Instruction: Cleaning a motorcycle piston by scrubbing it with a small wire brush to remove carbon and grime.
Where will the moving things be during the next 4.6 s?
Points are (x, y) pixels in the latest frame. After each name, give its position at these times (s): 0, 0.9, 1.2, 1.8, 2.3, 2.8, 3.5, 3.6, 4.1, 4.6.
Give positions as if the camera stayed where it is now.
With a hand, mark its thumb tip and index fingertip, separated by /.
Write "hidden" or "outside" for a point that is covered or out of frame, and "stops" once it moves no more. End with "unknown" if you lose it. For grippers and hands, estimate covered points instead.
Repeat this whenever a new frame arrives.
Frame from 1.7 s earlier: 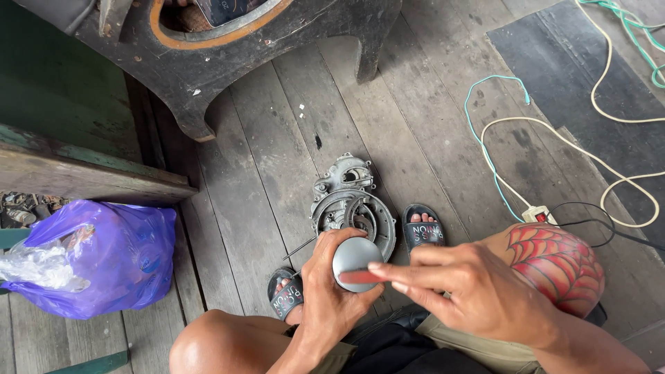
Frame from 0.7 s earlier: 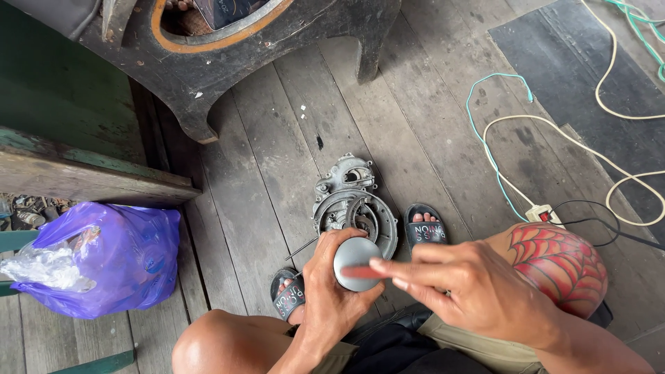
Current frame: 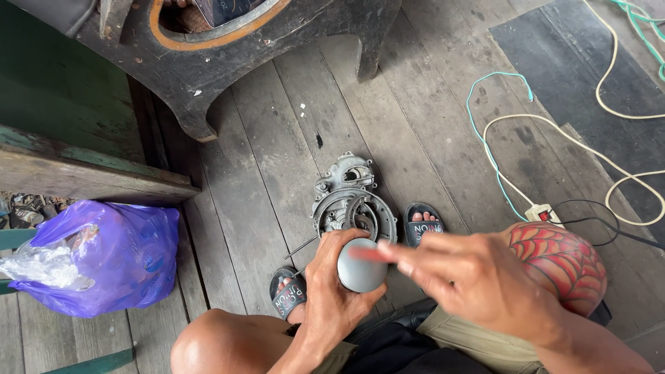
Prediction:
gray metal piston: (362, 267) (367, 267) (367, 267) (365, 258) (362, 256) (360, 252) (342, 261) (339, 261) (333, 281) (340, 283)
small red-handled wire brush: (375, 255) (377, 261) (374, 262) (366, 283) (367, 279) (365, 277) (371, 249) (367, 268) (352, 296) (353, 311)
left hand: (379, 281)/(367, 237) (379, 285)/(372, 238) (380, 284)/(371, 238) (385, 277)/(369, 236) (381, 277)/(365, 234) (384, 276)/(363, 232) (375, 276)/(354, 238) (373, 281)/(352, 239) (304, 246)/(348, 228) (318, 248)/(354, 240)
right hand: (408, 267)/(382, 251) (419, 275)/(381, 253) (417, 276)/(382, 254) (406, 291)/(374, 280) (405, 284)/(375, 275) (403, 285)/(371, 276) (408, 266)/(378, 247) (403, 281)/(373, 261) (389, 301)/(358, 293) (391, 313)/(357, 308)

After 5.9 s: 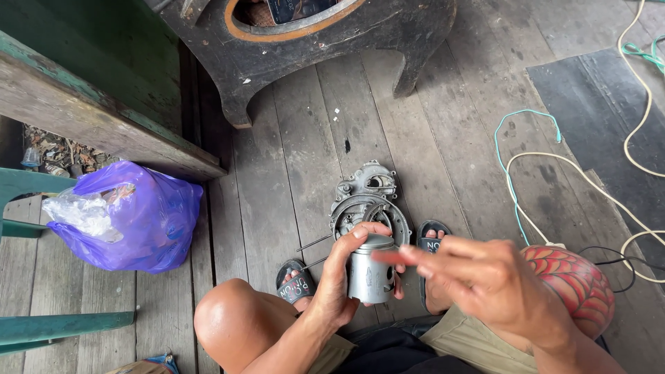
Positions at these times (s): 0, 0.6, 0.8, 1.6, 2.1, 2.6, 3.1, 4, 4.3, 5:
gray metal piston: (371, 270) (371, 267) (371, 271) (376, 273) (398, 260) (389, 261) (384, 262) (382, 265) (387, 270) (390, 265)
small red-handled wire brush: (396, 258) (387, 274) (392, 262) (405, 259) (383, 269) (397, 269) (412, 260) (414, 275) (413, 279) (407, 274)
left hand: (359, 232)/(388, 231) (357, 234)/(387, 232) (357, 233)/(389, 232) (377, 247)/(394, 232) (420, 289)/(398, 229) (412, 289)/(402, 230) (411, 288)/(398, 230) (404, 287)/(392, 236) (415, 283)/(397, 241) (408, 282)/(401, 236)
right hand: (439, 279)/(407, 254) (423, 294)/(391, 272) (427, 278)/(402, 260) (445, 279)/(414, 257) (421, 285)/(394, 268) (433, 285)/(405, 267) (444, 278)/(422, 256) (450, 292)/(426, 273) (449, 293)/(422, 275) (439, 288)/(417, 273)

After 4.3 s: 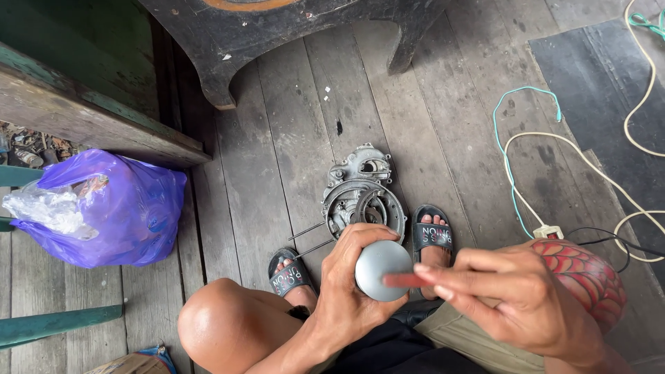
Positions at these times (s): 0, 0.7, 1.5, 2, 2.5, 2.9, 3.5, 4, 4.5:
small red-handled wire brush: (410, 279) (404, 273) (402, 280) (405, 260) (409, 258) (404, 276) (419, 244) (413, 247) (409, 247)
left hand: (412, 283)/(393, 240) (405, 280)/(397, 232) (413, 278)/(400, 233) (406, 277)/(398, 232) (402, 277)/(397, 232) (410, 274)/(398, 232) (400, 277)/(397, 229) (398, 282)/(396, 229) (403, 281)/(395, 234)
right hand: (449, 294)/(421, 276) (438, 288)/(415, 273) (437, 292)/(415, 279) (439, 279)/(417, 258) (438, 280)/(419, 256) (439, 288)/(417, 271) (452, 263)/(430, 242) (446, 266)/(423, 243) (439, 264)/(420, 242)

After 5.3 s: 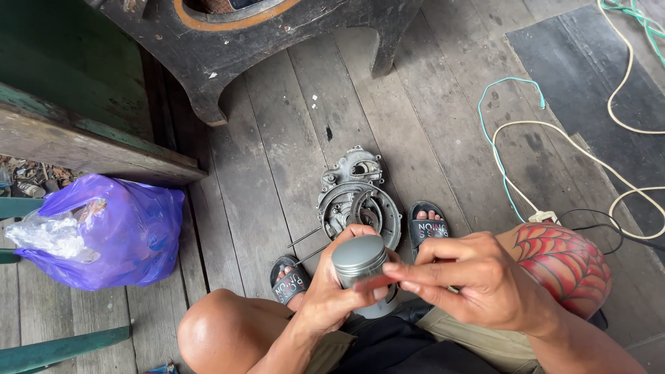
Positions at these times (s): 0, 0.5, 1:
gray metal piston: (362, 266) (365, 263) (379, 268)
left hand: (381, 293)/(378, 241) (389, 283)/(376, 242) (404, 288)/(390, 251)
right hand: (411, 288)/(387, 276) (426, 279)/(394, 264) (416, 284)/(391, 273)

